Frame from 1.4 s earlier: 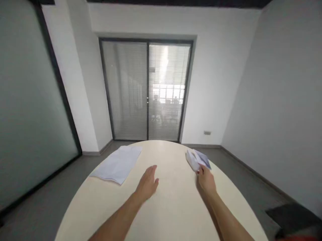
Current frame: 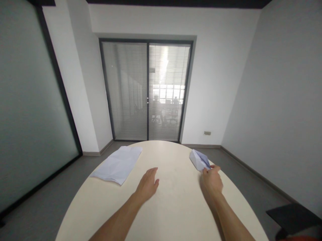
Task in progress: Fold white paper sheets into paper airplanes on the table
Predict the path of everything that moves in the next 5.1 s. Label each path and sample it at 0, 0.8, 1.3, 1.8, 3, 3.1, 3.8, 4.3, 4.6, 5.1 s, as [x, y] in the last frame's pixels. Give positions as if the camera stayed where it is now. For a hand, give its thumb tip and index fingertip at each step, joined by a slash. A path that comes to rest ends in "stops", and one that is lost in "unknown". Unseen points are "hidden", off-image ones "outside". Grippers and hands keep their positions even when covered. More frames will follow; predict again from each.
white paper sheet: [118, 164] [117, 163] [117, 163] [118, 163] [152, 159] [158, 164] [176, 184] [177, 191] [175, 192] [173, 192]
left hand: [157, 179]/[158, 169] [136, 170]/[134, 161] [129, 169]/[130, 169] [127, 167]/[127, 169] [159, 176]/[163, 175] [162, 183]/[165, 182] [173, 206]/[173, 207] [165, 187]/[167, 177] [166, 185]/[163, 174] [162, 182]/[158, 171]
right hand: [206, 168]/[212, 167] [180, 180]/[180, 170] [180, 180]/[180, 172] [180, 180]/[179, 172] [181, 177]/[180, 171] [182, 174]/[182, 169] [172, 173]/[168, 170] [168, 188]/[164, 176] [171, 182]/[173, 171] [174, 180]/[175, 172]

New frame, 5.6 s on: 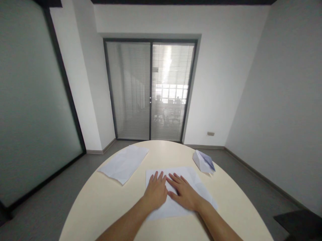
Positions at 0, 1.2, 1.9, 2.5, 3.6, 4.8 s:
white paper sheet: [176, 191] [172, 191] [168, 191] [166, 188] [166, 189] [165, 185]
left hand: [165, 187]/[166, 176] [163, 187]/[164, 175] [168, 192]/[169, 179] [163, 182]/[162, 173] [165, 183]/[162, 173] [160, 178]/[152, 174]
right hand: [169, 194]/[166, 178] [177, 178]/[176, 172] [178, 180]/[181, 171] [167, 196]/[167, 177] [170, 191]/[170, 177] [180, 179]/[178, 173]

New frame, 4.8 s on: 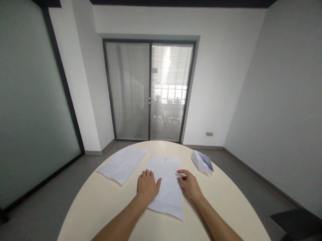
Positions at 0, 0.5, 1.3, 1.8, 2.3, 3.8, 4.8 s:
white paper sheet: [165, 184] [166, 182] [171, 178] [172, 178] [169, 180] [166, 175] [170, 185]
left hand: [160, 177]/[152, 173] [159, 177]/[154, 172] [153, 171]/[153, 166] [154, 170]/[155, 164] [153, 168]/[154, 168] [151, 173]/[152, 169] [166, 189]/[167, 176]
right hand: [179, 178]/[177, 172] [180, 173]/[181, 168] [187, 167]/[188, 165] [187, 168]/[188, 164] [184, 172]/[183, 167] [183, 186]/[177, 175] [171, 187]/[172, 174]

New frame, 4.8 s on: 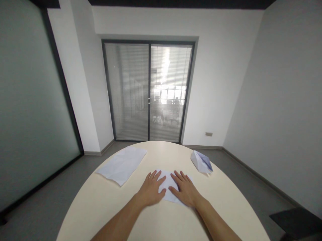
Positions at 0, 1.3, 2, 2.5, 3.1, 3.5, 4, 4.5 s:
white paper sheet: [169, 185] [168, 193] [167, 190] [168, 191] [170, 188] [170, 186] [166, 182] [167, 178]
left hand: [165, 190]/[166, 177] [166, 189]/[167, 176] [162, 184]/[164, 174] [169, 191]/[168, 177] [169, 190]/[173, 183] [173, 198]/[172, 181] [164, 186]/[165, 175] [165, 185]/[168, 177]
right hand: [169, 187]/[171, 174] [169, 189]/[169, 175] [167, 195]/[164, 180] [170, 186]/[170, 175] [174, 182]/[177, 172] [174, 182]/[175, 173] [167, 199]/[164, 178] [168, 192]/[166, 177]

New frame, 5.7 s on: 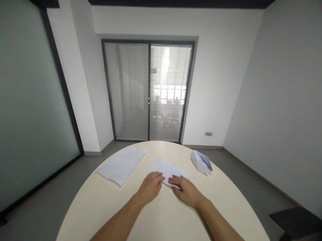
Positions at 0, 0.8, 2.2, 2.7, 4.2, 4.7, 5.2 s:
left hand: [161, 181]/[166, 178] [160, 175]/[162, 176] [155, 172]/[159, 173] [157, 174]/[161, 173] [161, 174]/[163, 175] [154, 169]/[155, 168] [159, 173]/[163, 172]
right hand: [174, 189]/[166, 181] [176, 179]/[172, 177] [184, 173]/[182, 175] [182, 173]/[180, 173] [176, 176]/[174, 177] [183, 169]/[182, 167] [182, 169]/[180, 165]

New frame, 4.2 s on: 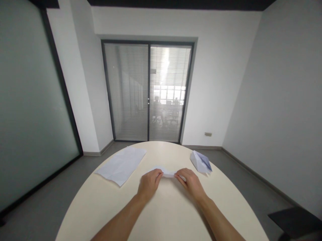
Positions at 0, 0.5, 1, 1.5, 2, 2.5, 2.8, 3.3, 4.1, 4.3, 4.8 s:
white paper sheet: [168, 173] [169, 173] [170, 175] [170, 184] [169, 178] [168, 178] [167, 177] [167, 177] [167, 175] stops
left hand: [161, 174]/[163, 174] [154, 169]/[155, 168] [159, 172]/[163, 171] [164, 182]/[163, 187] [160, 181]/[163, 175] [163, 186]/[165, 177] [161, 181]/[161, 172] [162, 183]/[159, 172] [165, 188]/[170, 185] [165, 192]/[168, 187] [163, 187]/[166, 189]
right hand: [176, 176]/[174, 177] [183, 169]/[182, 167] [182, 168]/[180, 165] [173, 181]/[170, 175] [168, 198]/[164, 180] [170, 195]/[168, 178] [170, 195]/[168, 178] [172, 195]/[169, 180] [171, 192]/[167, 184] [172, 188]/[168, 183] [178, 184]/[177, 180]

